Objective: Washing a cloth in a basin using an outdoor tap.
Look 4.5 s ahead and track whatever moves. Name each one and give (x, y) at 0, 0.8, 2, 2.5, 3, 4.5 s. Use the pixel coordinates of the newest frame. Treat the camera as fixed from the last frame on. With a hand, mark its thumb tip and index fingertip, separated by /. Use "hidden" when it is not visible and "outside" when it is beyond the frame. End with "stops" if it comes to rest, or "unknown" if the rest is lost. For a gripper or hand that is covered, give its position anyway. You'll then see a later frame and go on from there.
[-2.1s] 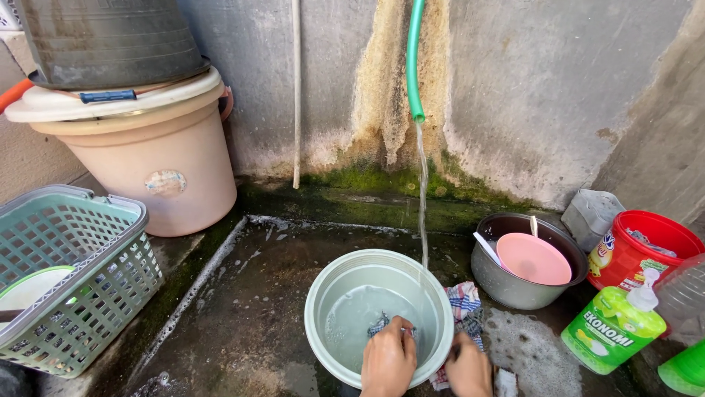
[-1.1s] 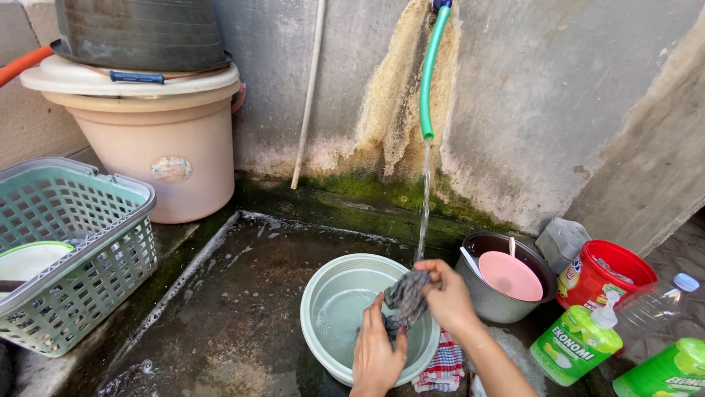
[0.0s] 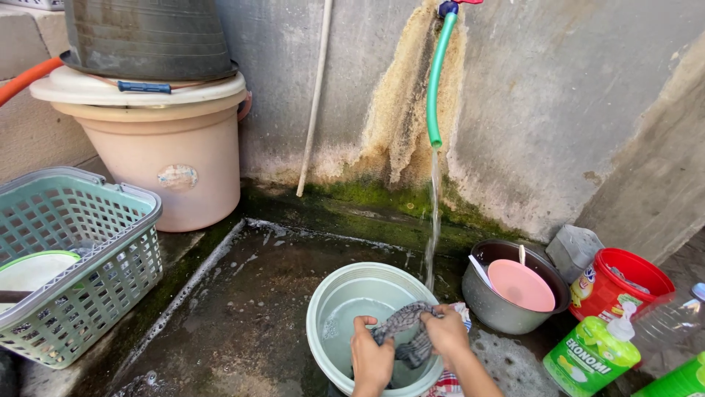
grey checked cloth: (409, 328) (416, 306) (409, 313) (409, 284) (414, 310) (417, 293)
left hand: (385, 337)/(372, 322) (387, 338)/(386, 326) (402, 338)/(395, 331) (401, 339)/(394, 331) (395, 338)/(384, 313) (386, 327)/(382, 327)
right hand: (421, 317)/(429, 310) (448, 285)/(433, 265) (423, 289)/(420, 290) (427, 268)/(423, 258) (428, 281)/(424, 275) (429, 274)/(432, 266)

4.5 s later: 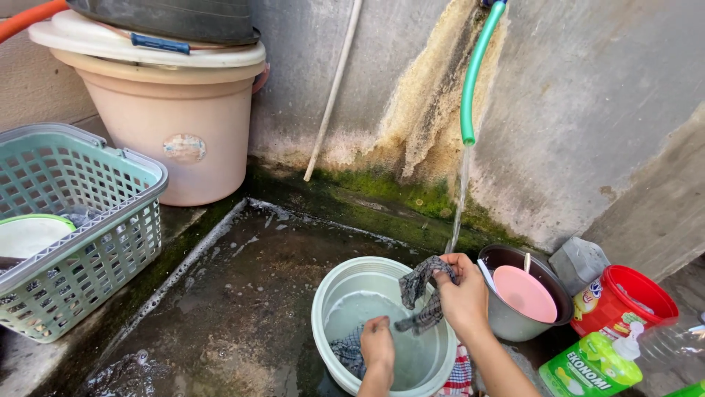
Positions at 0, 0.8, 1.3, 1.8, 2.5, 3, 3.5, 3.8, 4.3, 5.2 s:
grey checked cloth: (423, 291) (417, 310) (420, 283) (424, 278) (444, 291) (442, 294) (443, 294) (436, 289) (409, 285) (405, 284)
left hand: (383, 321)/(378, 320) (431, 303)/(429, 297) (401, 246)/(398, 241) (408, 236)/(402, 230) (402, 253)/(402, 251) (406, 259)/(411, 256) (406, 261)/(409, 260) (388, 244)/(390, 245) (356, 228)/(359, 229) (357, 226)/(358, 225)
right hand: (437, 273)/(441, 265) (423, 290)/(427, 288) (471, 265)/(469, 260) (473, 259)/(478, 253) (506, 260)/(506, 252) (517, 261)/(518, 256) (524, 263)/(524, 259) (509, 260)/(507, 256) (488, 263)/(489, 257) (488, 268)/(490, 266)

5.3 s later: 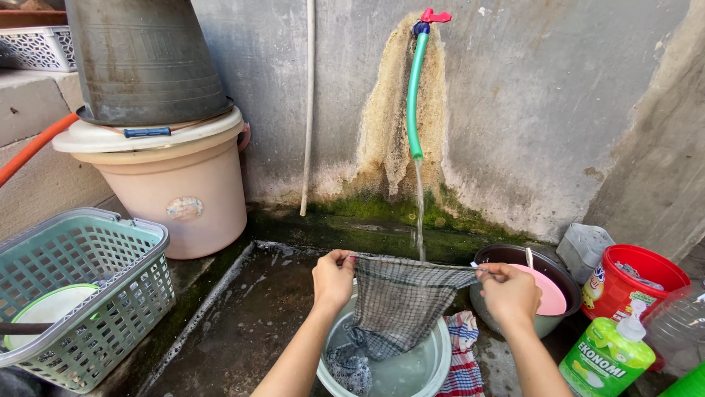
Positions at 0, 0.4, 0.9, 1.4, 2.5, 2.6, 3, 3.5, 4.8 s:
grey checked cloth: (401, 302) (422, 305) (435, 305) (412, 304) (405, 320) (408, 322) (406, 310) (415, 320) (397, 303)
left hand: (348, 256)/(351, 256) (369, 263)/(370, 263) (388, 270)/(388, 270) (352, 252)/(350, 254) (406, 290)/(409, 286) (399, 299)/(395, 294) (404, 316)/(404, 314) (390, 316)/(390, 314) (390, 281)/(399, 292)
right hand: (480, 272)/(482, 270) (509, 272)/(508, 265) (529, 265)/(528, 262) (471, 269)/(468, 251) (421, 298)/(419, 294) (426, 303)/(423, 292) (427, 282)/(415, 278) (419, 300)/(418, 294) (401, 282)/(397, 295)

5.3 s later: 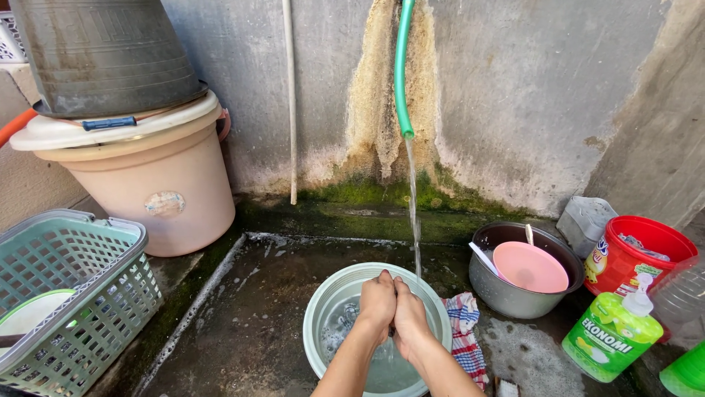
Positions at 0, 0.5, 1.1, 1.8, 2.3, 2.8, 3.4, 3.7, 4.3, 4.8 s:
grey checked cloth: (392, 309) (390, 307) (391, 352) stops
red, white and blue plaid towel: (466, 337) (466, 337) (466, 337) (466, 337) (467, 339) (484, 325) (471, 279) (422, 288) (401, 289) (391, 304)
left hand: (385, 272)/(398, 286) (385, 272)/(397, 292) (372, 280)/(360, 276) (428, 385)/(422, 374) (434, 378)/(431, 374) (454, 366)/(439, 349) (401, 263)/(398, 263) (368, 243)/(364, 246) (378, 253)/(371, 255) (364, 221)/(361, 231)
right hand: (401, 279)/(381, 287) (398, 280)/(381, 295) (409, 260)/(402, 265) (461, 325)/(462, 317) (451, 358)/(462, 350) (472, 275)/(470, 288) (479, 206)/(470, 209) (459, 219)/(456, 226) (460, 230)/(458, 230) (467, 229)/(480, 216)

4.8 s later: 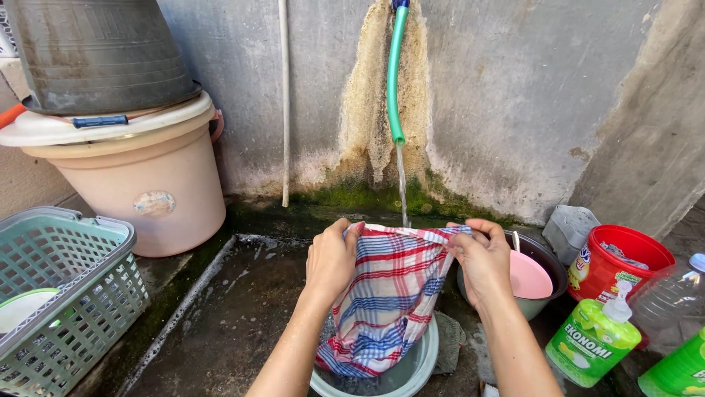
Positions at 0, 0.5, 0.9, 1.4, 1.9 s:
red, white and blue plaid towel: (382, 298) (376, 306) (381, 296) (388, 287) (397, 293)
left hand: (356, 225)/(353, 235) (357, 228)/(355, 232) (360, 227)/(363, 226) (364, 222)/(364, 219) (362, 245)/(368, 237)
right hand: (456, 235)/(469, 224) (415, 272)/(415, 261) (436, 253)/(432, 232) (449, 246)/(455, 208) (459, 242)/(461, 231)

